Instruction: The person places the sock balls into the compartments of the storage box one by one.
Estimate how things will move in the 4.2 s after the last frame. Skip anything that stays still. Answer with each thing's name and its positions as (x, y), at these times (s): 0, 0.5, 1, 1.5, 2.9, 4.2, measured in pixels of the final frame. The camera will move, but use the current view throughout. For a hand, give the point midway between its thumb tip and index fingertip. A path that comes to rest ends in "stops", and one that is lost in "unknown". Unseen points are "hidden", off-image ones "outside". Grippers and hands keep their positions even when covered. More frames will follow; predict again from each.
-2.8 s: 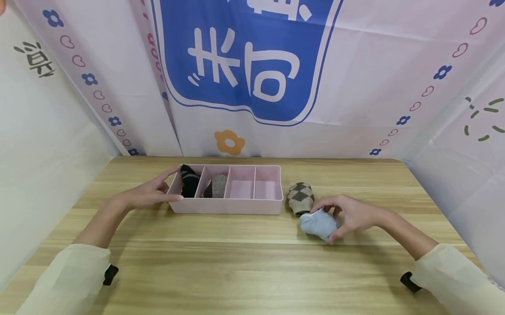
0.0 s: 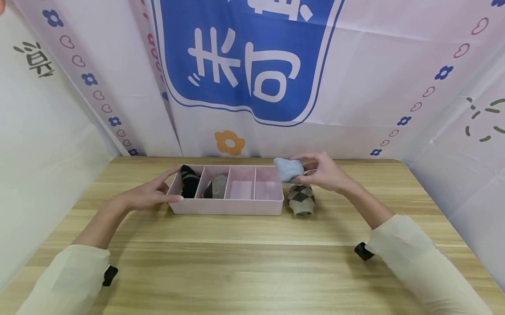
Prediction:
light blue sock ball: (289, 169) (274, 168) (263, 168) (250, 172) (241, 184) (241, 188)
right hand: (286, 171) (272, 169) (259, 170) (246, 173) (237, 186) (236, 188)

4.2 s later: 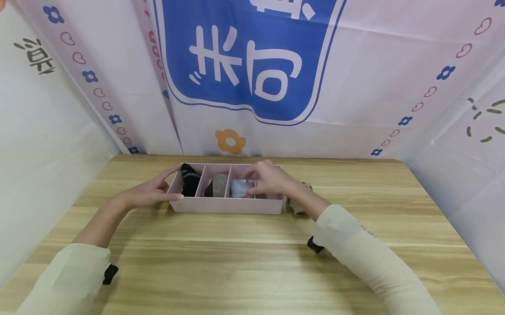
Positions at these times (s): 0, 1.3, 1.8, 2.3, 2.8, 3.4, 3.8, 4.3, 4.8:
brown argyle sock ball: (300, 200) (300, 200) (300, 200) (300, 200) (304, 197) (303, 196) (303, 196) (303, 194) (301, 188)
right hand: (236, 187) (276, 182) (292, 188) (297, 197) (298, 195) (297, 196) (297, 196) (296, 194) (295, 188)

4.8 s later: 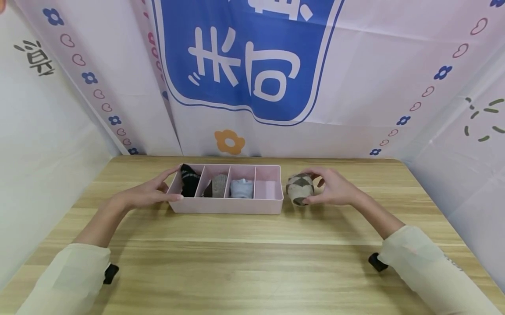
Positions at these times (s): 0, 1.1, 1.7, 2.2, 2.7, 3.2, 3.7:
brown argyle sock ball: (300, 188) (294, 176) (284, 174) (275, 173) (269, 174) (268, 180) (268, 185)
right hand: (294, 188) (289, 176) (281, 174) (271, 173) (266, 174) (262, 179) (263, 184)

